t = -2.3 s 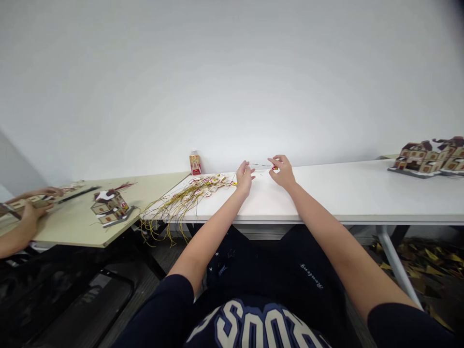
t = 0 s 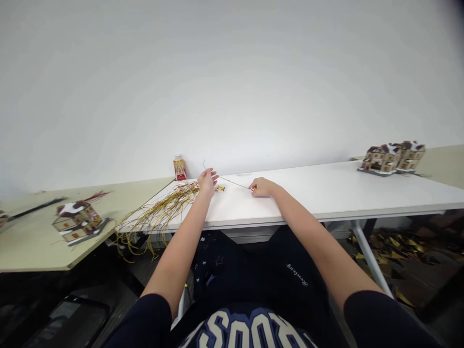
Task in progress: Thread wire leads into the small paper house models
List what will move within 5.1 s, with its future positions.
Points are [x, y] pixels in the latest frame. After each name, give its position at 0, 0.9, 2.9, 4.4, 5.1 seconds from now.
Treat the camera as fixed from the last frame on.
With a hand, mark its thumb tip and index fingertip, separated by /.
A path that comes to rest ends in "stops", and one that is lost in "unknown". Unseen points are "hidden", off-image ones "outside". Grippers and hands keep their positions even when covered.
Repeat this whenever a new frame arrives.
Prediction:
small paper house model: [379, 160] [379, 160] [351, 155] [248, 173] [241, 175]
wire lead with yellow tag: [239, 186] [239, 190] [239, 190] [254, 192] [255, 192]
left hand: [211, 170]/[213, 169] [222, 175]/[223, 176] [221, 176]/[221, 179] [241, 187]/[245, 182] [248, 189]/[245, 186]
right hand: [255, 193]/[254, 193] [291, 165]/[292, 161] [345, 153]/[349, 154] [249, 173]/[251, 171] [249, 169]/[251, 169]

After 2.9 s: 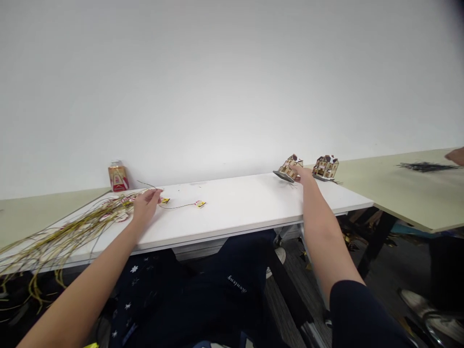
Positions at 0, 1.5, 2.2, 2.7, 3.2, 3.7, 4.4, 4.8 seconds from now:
small paper house model: [289, 169] [190, 187] [182, 189] [170, 189] [174, 188] [174, 189] [176, 188] [177, 187]
wire lead with yellow tag: [185, 205] [202, 206] [203, 206] [200, 201] stops
left hand: [161, 191]/[163, 194] [187, 202]/[194, 196] [195, 203]/[192, 201] [189, 199]/[185, 200] [192, 200]/[188, 201] stops
right hand: [288, 166]/[292, 167] [197, 186]/[200, 184] [196, 182]/[200, 181] [192, 195]/[193, 196] [193, 199]/[189, 198] stops

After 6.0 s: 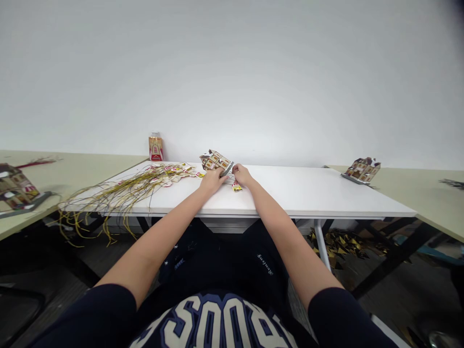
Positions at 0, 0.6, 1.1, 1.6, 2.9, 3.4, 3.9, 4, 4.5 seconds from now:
wire lead with yellow tag: [237, 185] [238, 187] [238, 188] [239, 186] [235, 174] [230, 176] stops
left hand: [228, 176]/[224, 175] [227, 174]/[224, 173] [232, 182]/[228, 178] [230, 193]/[245, 190] [214, 176]/[217, 169] [214, 176]/[219, 169] [215, 175]/[220, 170] stops
right hand: [234, 171]/[232, 170] [235, 169]/[234, 170] [246, 173]/[246, 171] [245, 174]/[245, 173] [262, 163]/[262, 159] [227, 167]/[231, 168] [223, 175]/[233, 175] stops

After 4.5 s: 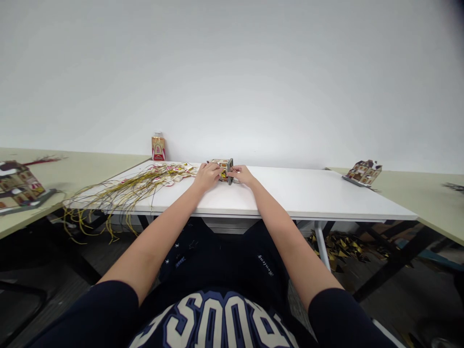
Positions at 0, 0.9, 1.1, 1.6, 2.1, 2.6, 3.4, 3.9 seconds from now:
left hand: [219, 174]/[224, 171] [223, 175]/[227, 170] [223, 175]/[227, 170] [222, 174]/[228, 169] [222, 176]/[223, 161] [223, 180]/[220, 160] [223, 184]/[220, 165] [223, 184]/[219, 167]
right hand: [227, 173]/[235, 174] [227, 171]/[238, 172] [227, 170]/[235, 171] [227, 170]/[235, 171] [228, 174]/[234, 173] [229, 180]/[230, 176] [228, 185]/[226, 180] [228, 185]/[227, 180]

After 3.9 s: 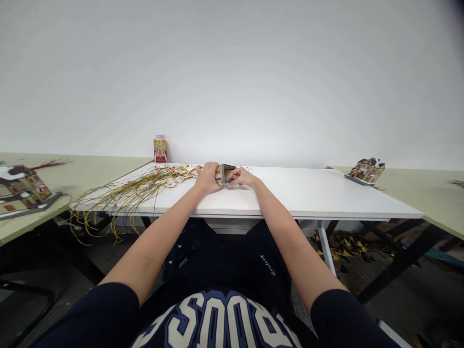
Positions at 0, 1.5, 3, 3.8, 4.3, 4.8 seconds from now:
wire lead with yellow tag: [231, 176] [238, 165] hidden [242, 167] [241, 163] [240, 163]

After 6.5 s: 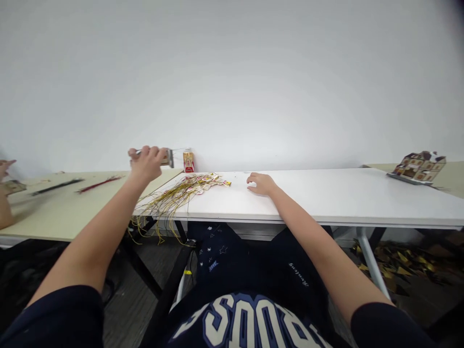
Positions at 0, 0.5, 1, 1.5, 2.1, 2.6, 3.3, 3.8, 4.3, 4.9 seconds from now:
small paper house model: [156, 158] [96, 192] [107, 194] stops
wire lead with yellow tag: hidden hidden hidden [148, 201] [158, 177] [175, 159] [169, 140] [131, 92] [99, 81] [185, 156]
left hand: [164, 165]/[166, 155] [120, 201]/[113, 200] [140, 192]/[144, 185] [157, 200]/[152, 200] [162, 172]/[160, 174] [177, 156]/[176, 157] [166, 133]/[169, 132] [120, 92]/[124, 90] [103, 90]/[108, 84] [186, 150]/[187, 150]

